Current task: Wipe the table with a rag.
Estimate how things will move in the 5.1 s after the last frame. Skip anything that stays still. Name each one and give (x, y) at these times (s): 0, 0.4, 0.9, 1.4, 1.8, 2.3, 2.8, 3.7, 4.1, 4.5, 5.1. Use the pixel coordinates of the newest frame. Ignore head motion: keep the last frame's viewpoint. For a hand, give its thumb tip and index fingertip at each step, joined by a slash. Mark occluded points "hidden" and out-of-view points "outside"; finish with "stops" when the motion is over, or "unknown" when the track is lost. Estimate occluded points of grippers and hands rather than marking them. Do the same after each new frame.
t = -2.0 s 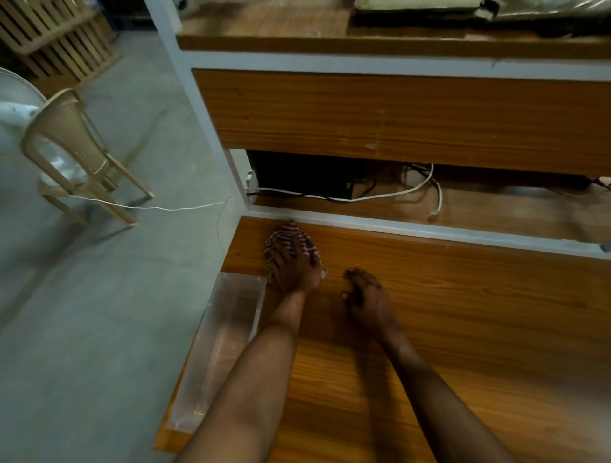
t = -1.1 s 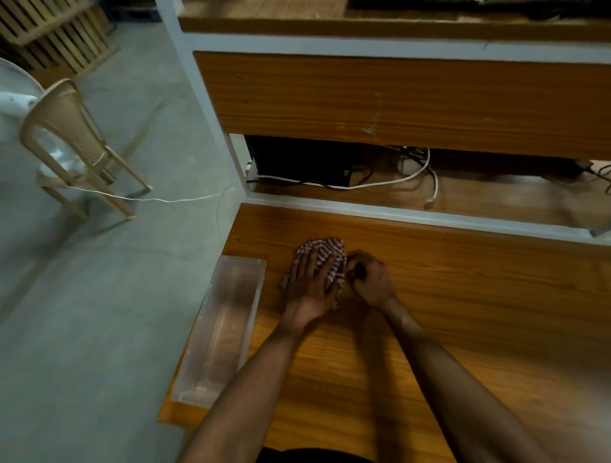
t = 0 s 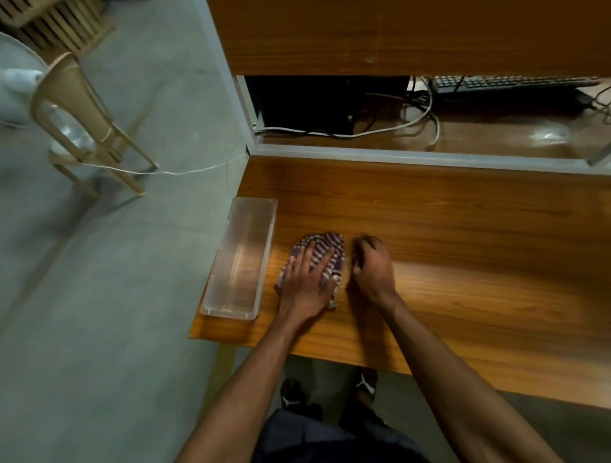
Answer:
purple and white checkered rag: (313, 265) (305, 301) (288, 308) (296, 303) (289, 314) (288, 311) (296, 298) (271, 327) (259, 309) (233, 301) (231, 261)
clear rectangular plastic container: (242, 257) (242, 257) (242, 257) (242, 257) (242, 257) (242, 257) (242, 257) (241, 250) (244, 221) (255, 211) (297, 231)
left hand: (336, 276)/(330, 250) (324, 316)/(323, 282) (307, 325)/(304, 290) (315, 317)/(311, 284) (308, 332)/(307, 299) (306, 324)/(303, 292) (315, 311)/(310, 279) (288, 335)/(288, 305) (275, 322)/(278, 291) (249, 310)/(250, 280) (246, 268)/(242, 242)
right hand: (359, 264)/(360, 246) (362, 282)/(369, 263) (353, 314)/(365, 288) (354, 316)/(366, 288) (355, 316)/(368, 290) (354, 316)/(367, 289) (355, 316)/(367, 290) (255, 268)/(264, 271) (251, 234)/(262, 239) (258, 230)/(270, 229) (308, 255)/(317, 245)

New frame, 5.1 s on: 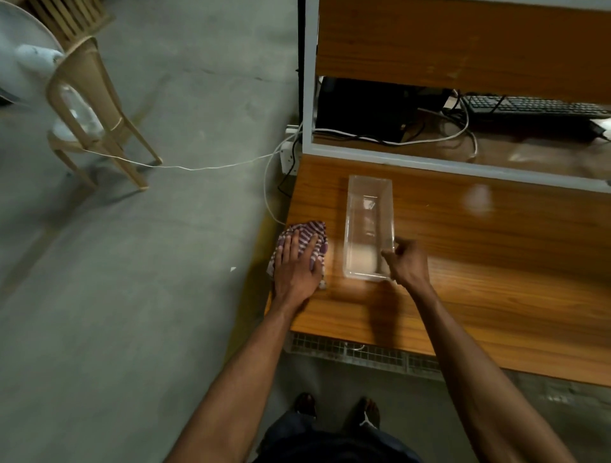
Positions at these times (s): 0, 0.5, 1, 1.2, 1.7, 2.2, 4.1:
purple and white checkered rag: (301, 253) (307, 262) (314, 271) (311, 238) (320, 254) (305, 271) (356, 284)
clear rectangular plastic container: (369, 227) (374, 235) (381, 237) (381, 235) (389, 231) (386, 226) (298, 251)
left hand: (317, 260)/(312, 235) (322, 268)/(319, 244) (327, 279)/(326, 255) (327, 245)/(323, 225) (343, 263)/(332, 233) (321, 274)/(310, 246) (377, 289)/(366, 258)
right hand: (383, 249)/(388, 241) (388, 261)/(397, 249) (396, 262)/(405, 251) (397, 261)/(405, 249) (400, 257)/(407, 246) (397, 251)/(401, 243) (398, 284)/(403, 279)

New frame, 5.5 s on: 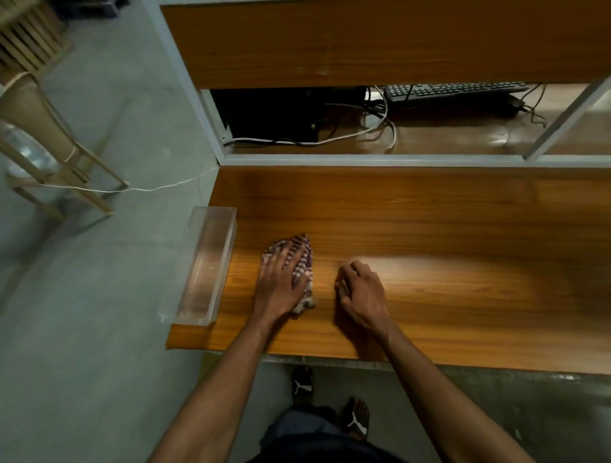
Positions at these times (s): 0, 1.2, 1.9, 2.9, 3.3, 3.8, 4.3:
purple and white checkered rag: (289, 272) (298, 209) (305, 203) (317, 199) (324, 190) (319, 209) (325, 220)
left hand: (305, 271)/(299, 247) (317, 208)/(310, 191) (320, 207)/(316, 187) (331, 203)/(329, 183) (340, 190)/(332, 175) (335, 206)/(320, 192) (344, 219)/(334, 202)
right hand: (339, 282)/(341, 274) (329, 253)/(328, 242) (330, 243)/(327, 228) (338, 228)/(341, 209) (355, 232)/(353, 220) (410, 239)/(400, 227) (416, 244)/(407, 231)

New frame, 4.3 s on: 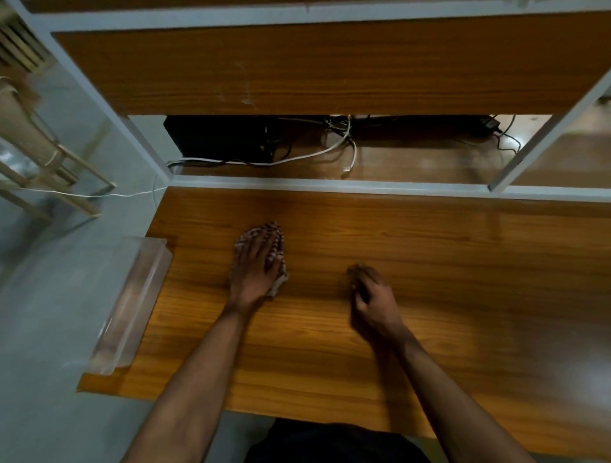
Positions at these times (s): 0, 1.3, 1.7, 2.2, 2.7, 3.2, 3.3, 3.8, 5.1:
purple and white checkered rag: (262, 258) (277, 354) (283, 385) (298, 383) (309, 391) (334, 353) (319, 340) (331, 314) (309, 237)
left hand: (281, 258)/(276, 237) (300, 353)/(286, 321) (307, 391)/(301, 353) (323, 392)/(319, 352) (331, 405)/(330, 362) (356, 362)/(354, 327) (337, 348)/(337, 315) (351, 318)/(349, 290) (326, 238)/(322, 218)
right hand: (355, 290)/(349, 273) (374, 360)/(372, 334) (373, 364)/(372, 337) (371, 361)/(372, 334) (370, 361)/(376, 333) (384, 332)/(382, 326) (389, 329)/(386, 314) (383, 307)/(382, 286) (379, 275)/(380, 255)

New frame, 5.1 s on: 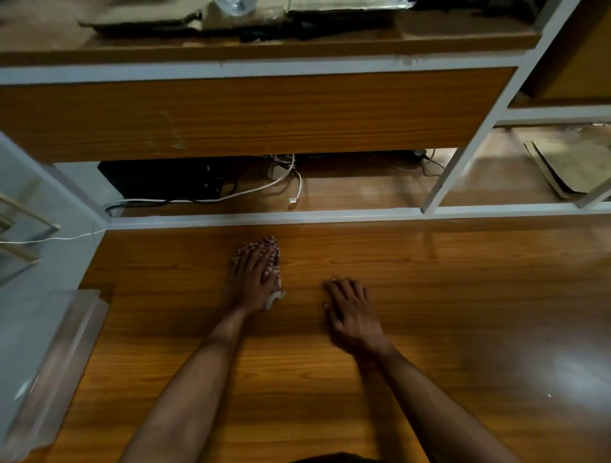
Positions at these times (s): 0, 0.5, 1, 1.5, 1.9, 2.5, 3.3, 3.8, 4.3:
purple and white checkered rag: (257, 271) (281, 251) (286, 253) (305, 253) (319, 257) (329, 257) (323, 255) (346, 268) (356, 286)
left hand: (274, 271)/(270, 250) (300, 250)/(283, 230) (305, 252)/(296, 229) (324, 254)/(317, 230) (339, 261)/(334, 239) (351, 258)/(339, 235) (343, 253)/(326, 233) (366, 270)/(355, 247) (376, 285)/(360, 261)
right hand: (327, 304)/(326, 284) (327, 303)/(327, 282) (326, 304)/(328, 283) (333, 298)/(336, 281) (338, 295)/(342, 278) (358, 293)/(355, 275) (382, 276)/(376, 266) (395, 274)/(391, 260) (396, 287)/(394, 266)

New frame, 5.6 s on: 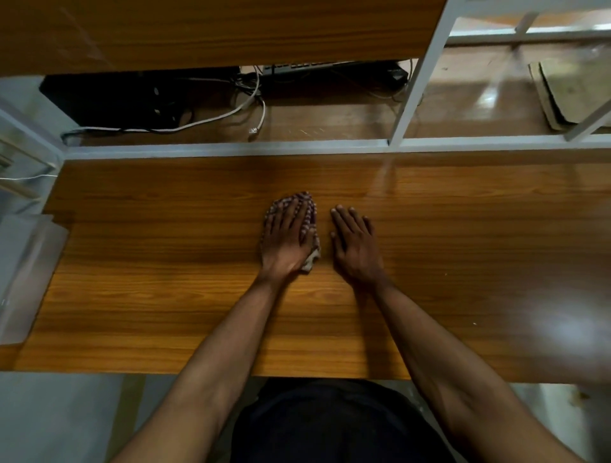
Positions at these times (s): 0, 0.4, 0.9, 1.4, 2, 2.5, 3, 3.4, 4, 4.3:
purple and white checkered rag: (291, 231) (290, 255) (286, 267) (289, 299) (264, 320) (268, 339) (303, 345) (328, 326) (365, 320) (337, 310)
left hand: (311, 229)/(303, 204) (307, 258)/(304, 229) (302, 269)/(299, 240) (308, 300)/(302, 270) (282, 322)/(277, 288) (283, 340)/(278, 304) (315, 352)/(315, 314) (346, 327)/(334, 292) (387, 320)/(373, 289) (359, 313)/(344, 282)
right hand: (335, 233)/(336, 212) (338, 250)/(339, 225) (340, 257)/(342, 231) (343, 263)/(343, 240) (348, 305)/(350, 279) (347, 308)/(348, 282) (352, 310)/(351, 288) (361, 321)/(360, 298) (390, 323)/(389, 298) (429, 309)/(425, 286)

